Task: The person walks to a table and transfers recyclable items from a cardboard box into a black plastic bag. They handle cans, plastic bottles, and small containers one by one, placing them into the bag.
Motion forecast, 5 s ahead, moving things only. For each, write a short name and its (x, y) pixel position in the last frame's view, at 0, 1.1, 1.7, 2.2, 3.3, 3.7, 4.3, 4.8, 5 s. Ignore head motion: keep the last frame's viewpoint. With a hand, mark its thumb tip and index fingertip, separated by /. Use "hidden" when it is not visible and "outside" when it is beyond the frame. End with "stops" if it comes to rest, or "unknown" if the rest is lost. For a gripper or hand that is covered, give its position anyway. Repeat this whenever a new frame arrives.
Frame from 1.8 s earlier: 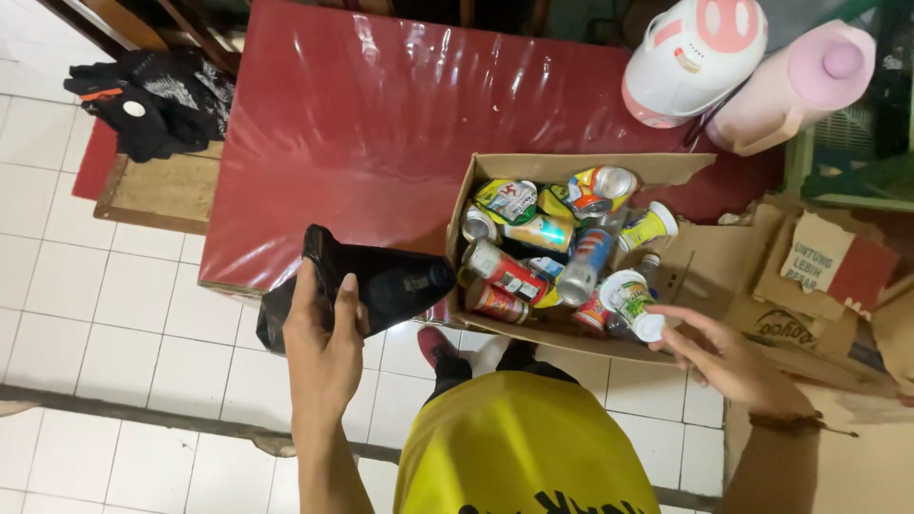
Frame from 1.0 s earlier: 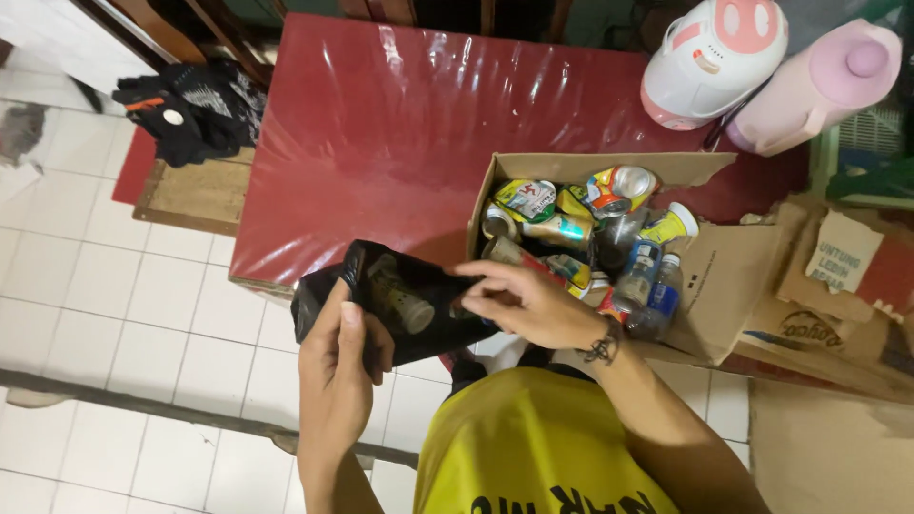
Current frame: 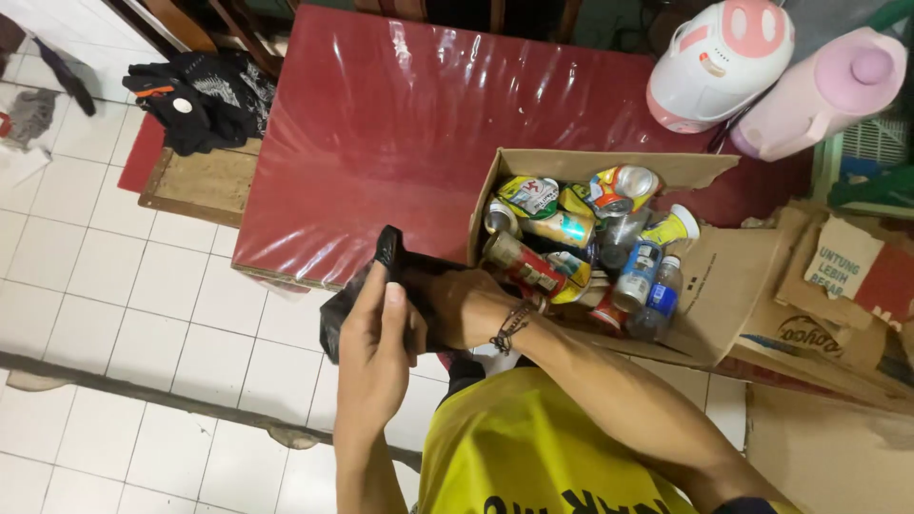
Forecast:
black plastic bag: (393, 293) (401, 293) (405, 290) (408, 265) (371, 296) (369, 279) (355, 272) (315, 306) (315, 288)
white plastic cup with green label: hidden (432, 276) (410, 289) (405, 256) hidden hidden hidden hidden hidden
yellow plastic cup: (670, 227) (670, 227) (673, 226) (681, 228) (420, 315) (409, 295) (395, 285) hidden hidden
plastic bottle with blue cap: hidden hidden (468, 299) (466, 264) hidden hidden hidden hidden hidden
left hand: (396, 288)/(396, 244) (407, 291)/(401, 239) (379, 278)/(367, 239) (375, 260)/(366, 223) (400, 271)/(398, 232) (406, 282)/(408, 250) (381, 290)/(367, 257) (380, 308)/(372, 268) (383, 314)/(383, 273)
right hand: (410, 332)/(397, 283) (467, 325)/(467, 295) (672, 219)/(683, 213) (702, 229)/(711, 230) (462, 357)/(438, 349) (437, 352)/(424, 330) (414, 308)/(423, 292) (394, 331)/(398, 333) (391, 324)/(391, 312)

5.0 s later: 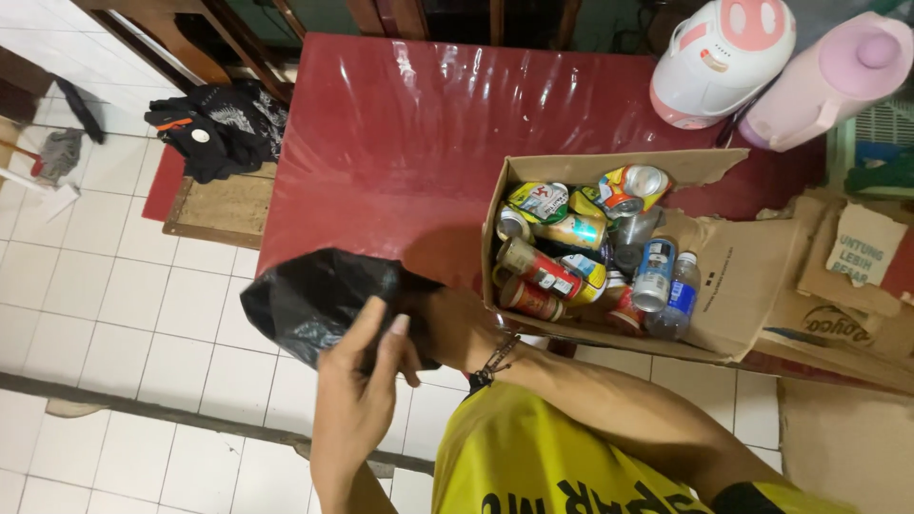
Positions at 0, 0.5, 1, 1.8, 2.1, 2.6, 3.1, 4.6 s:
black plastic bag: (336, 304) (369, 300) (382, 301) (419, 268) (415, 274) (423, 275) (422, 284) (412, 307)
white plastic cup with green label: hidden hidden (395, 281) (411, 253) (404, 258) (408, 255) hidden hidden
yellow plastic cup: hidden hidden (416, 310) (473, 273) (455, 279) (471, 277) (449, 285) (450, 314)
red-lidded Teh Gelas cup: (626, 313) (626, 313) (626, 313) (622, 312) (621, 311) (615, 307) (647, 308) (462, 286)
plastic bottle with blue cap: hidden hidden (456, 294) (477, 254) (470, 262) (478, 264) (473, 270) hidden
left hand: (402, 326)/(401, 287) (373, 331)/(362, 293) (343, 295)/(326, 264) (396, 267)/(367, 231) (390, 277)/(360, 237) (403, 274)/(370, 231) (394, 279)/(380, 255) (417, 310)/(424, 277)
right hand: (410, 336)/(409, 324) (392, 326)/(381, 291) (503, 321)/(500, 300) (615, 308)/(604, 303) (633, 304)/(636, 306) (628, 305)/(632, 305) (667, 301)/(675, 295) (486, 279)/(504, 264)

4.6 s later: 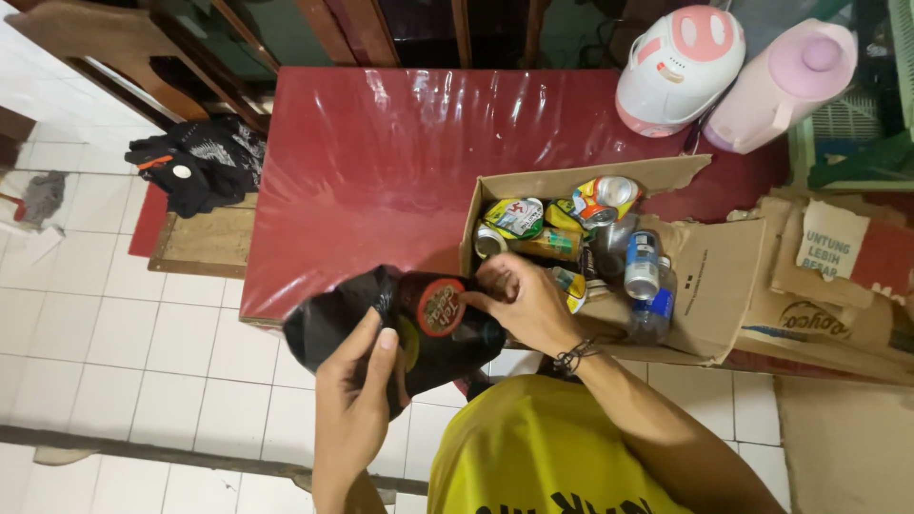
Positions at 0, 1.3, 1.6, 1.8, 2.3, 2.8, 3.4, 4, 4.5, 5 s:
black plastic bag: (388, 331) (399, 332) (399, 333) (392, 334) (407, 325) (400, 328) stops
yellow plastic cup: (404, 344) (394, 349) (395, 350) (385, 353) (407, 338) (395, 344) (406, 334) (393, 344) stops
red-lidded Teh Gelas cup: (440, 306) (429, 309) (428, 310) (415, 313) (442, 299) (428, 305) (444, 299) (430, 302) stops
orange plastic cup: hidden (597, 301) (599, 303) (613, 313) (626, 307) (633, 296) hidden hidden hidden hidden
purple and white plastic cup: hidden (592, 271) (592, 271) (593, 275) (598, 287) (603, 302) (659, 262) (638, 246) (613, 267) (606, 292)
left hand: (390, 336)/(397, 301) (342, 331)/(352, 306) (339, 331)/(354, 313) (342, 328)/(356, 309) (350, 319)/(363, 296) (355, 316)/(368, 297) (349, 310)/(358, 281) stops
right hand: (462, 297)/(480, 281) (596, 300)/(605, 289) (608, 303)/(613, 296) (628, 312)/(633, 302) (609, 308)/(638, 290) (615, 310)/(637, 280) (705, 249)/(657, 265) (689, 262)/(650, 265) (658, 276)/(641, 269) (648, 291)/(643, 281)

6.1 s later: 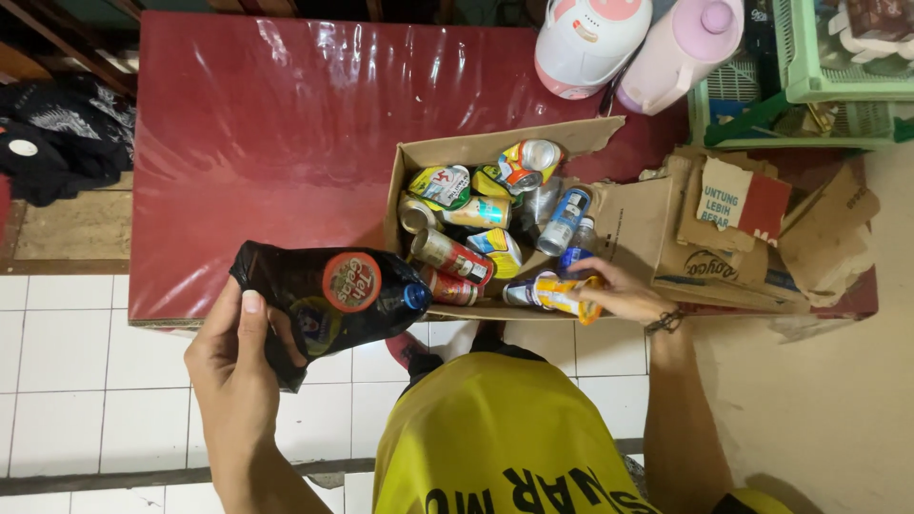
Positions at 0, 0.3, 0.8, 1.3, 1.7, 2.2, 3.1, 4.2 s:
black plastic bag: (323, 304) (318, 306) (343, 319) (308, 335) (254, 365) (337, 324) (348, 309) (312, 328)
yellow plastic cup: (316, 323) (309, 332) hidden hidden hidden (340, 344) hidden hidden
red-lidded Teh Gelas cup: (351, 281) (347, 285) (373, 279) (375, 281) (376, 283) (377, 285) (384, 264) (376, 270)
orange plastic cup: (566, 297) (605, 266) (374, 311) (341, 294) (329, 308) (318, 292) (335, 276) (357, 283)
purple and white plastic cup: (521, 294) (521, 294) (521, 294) (521, 294) (521, 294) (532, 270) (400, 310) (387, 331)
plastic bottle with blue cap: (404, 297) (400, 304) (440, 318) (433, 316) (428, 314) (422, 312) hidden hidden
left hand: (255, 293)/(263, 257) (248, 296)/(249, 257) (306, 303)/(303, 265) (310, 321)/(303, 276) (311, 309)/(325, 293) (258, 309)/(273, 283) (307, 290)/(300, 258) (367, 311)/(348, 263)
right hand: (573, 294)/(571, 272) (613, 267)/(621, 252) (411, 347)/(408, 289) (357, 352)/(372, 296) (376, 351)/(364, 316) (544, 283)/(560, 263) (453, 318)/(458, 303) (408, 349)/(417, 334)

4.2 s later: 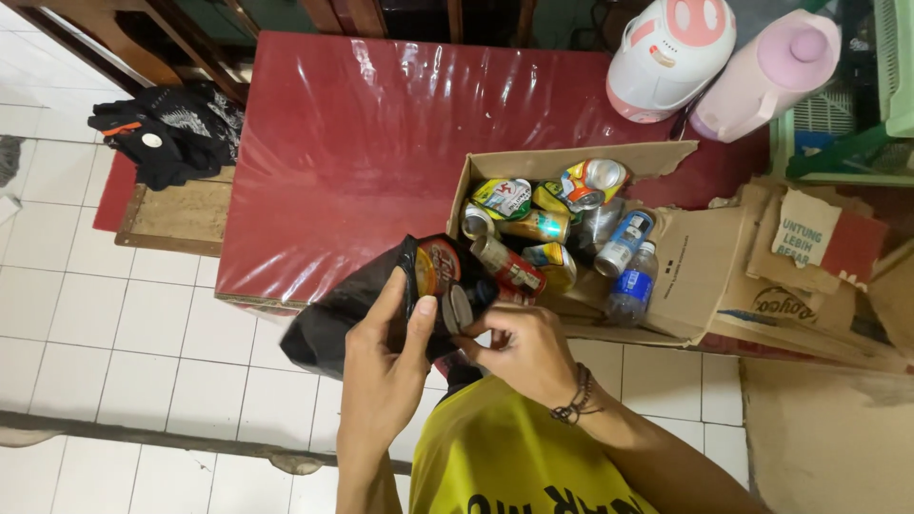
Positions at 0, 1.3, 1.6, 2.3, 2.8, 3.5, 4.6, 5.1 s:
black plastic bag: (378, 311) (350, 321) (333, 333) (414, 322) (408, 310) (410, 312) (404, 323) (388, 323)
red-lidded Teh Gelas cup: (443, 263) (413, 290) (407, 306) (437, 294) (429, 288) (429, 292) (445, 296) (412, 291)
orange plastic cup: (424, 273) (386, 289) (391, 304) (386, 297) (379, 293) (382, 294) (382, 305) (358, 307)
purple and white plastic cup: (457, 308) (398, 337) (377, 361) (377, 354) (389, 337) (388, 345) (377, 355) (346, 366)
left hand: (431, 299)/(418, 254) (382, 314)/(369, 276) (393, 332)/(381, 292) (354, 311)/(346, 281) (356, 309)/(346, 277) (355, 309)/(347, 273) (343, 317)/(339, 289) (332, 308)/(327, 278)
right hand: (460, 345)/(470, 331) (454, 312)/(453, 285) (434, 325)/(441, 317) (489, 270)/(474, 273) (464, 306)/(465, 286) (475, 300)/(497, 292) (465, 306)/(485, 308) (421, 312)/(454, 308)

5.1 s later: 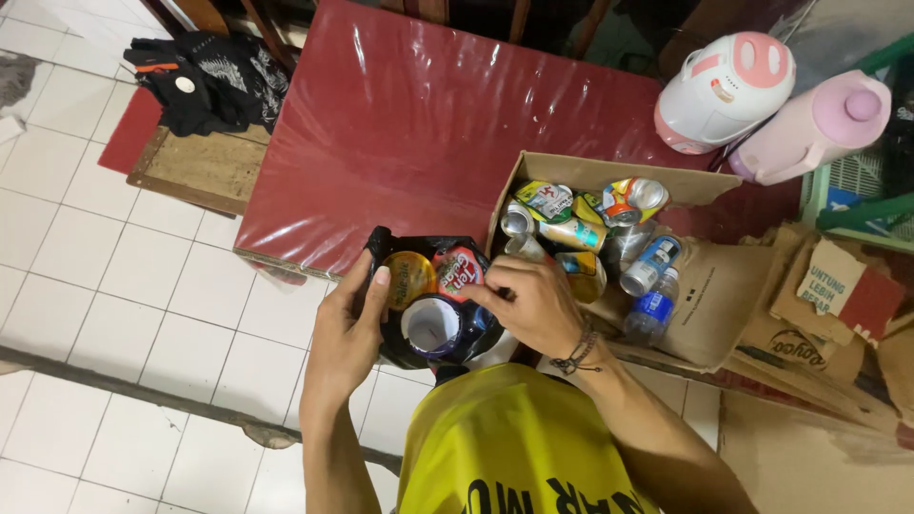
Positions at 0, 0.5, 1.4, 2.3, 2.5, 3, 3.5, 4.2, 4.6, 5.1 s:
black plastic bag: (433, 300) (432, 297) (396, 230) (402, 243) (416, 251) (404, 259) (320, 274) (381, 270) (398, 274) (402, 270)
red-lidded Teh Gelas cup: (458, 273) (452, 286) (415, 206) (416, 218) (425, 227) (434, 233) (336, 250) (401, 242) (417, 249) (420, 246)
orange plastic cup: (407, 278) (402, 280) (382, 209) (381, 230) (389, 240) (388, 245) (302, 259) (359, 257) (375, 264) (382, 259)
purple and white plastic cup: (430, 326) (428, 324) (411, 245) (417, 253) (427, 260) (424, 272) (336, 283) (400, 278) (415, 286) (418, 281)
tall red and silver can: (526, 250) (526, 250) (531, 260) (540, 267) (540, 267) (535, 261) (646, 277) (634, 298) (640, 293) (648, 287)
crushed yellow, blue and white can: (581, 273) (581, 273) (581, 273) (581, 273) (581, 273) (581, 273) (581, 273) (581, 273) (581, 275) (606, 307)
left hand: (385, 275)/(379, 245) (368, 273)/(359, 249) (376, 225)/(364, 205) (375, 224)/(341, 218) (381, 225)/(350, 217) (363, 240)/(340, 231) (294, 250)/(277, 229) (340, 255)/(324, 239) (356, 260)/(338, 245) (364, 253)/(342, 240)
right hand: (466, 294)/(497, 296) (504, 278)/(511, 293) (523, 280)/(523, 281) (590, 244)/(598, 238) (583, 263)/(591, 253) (527, 285)/(549, 245) (634, 286)/(658, 275) (633, 302)/(674, 284) (584, 287)/(601, 286) (609, 320)/(627, 314)

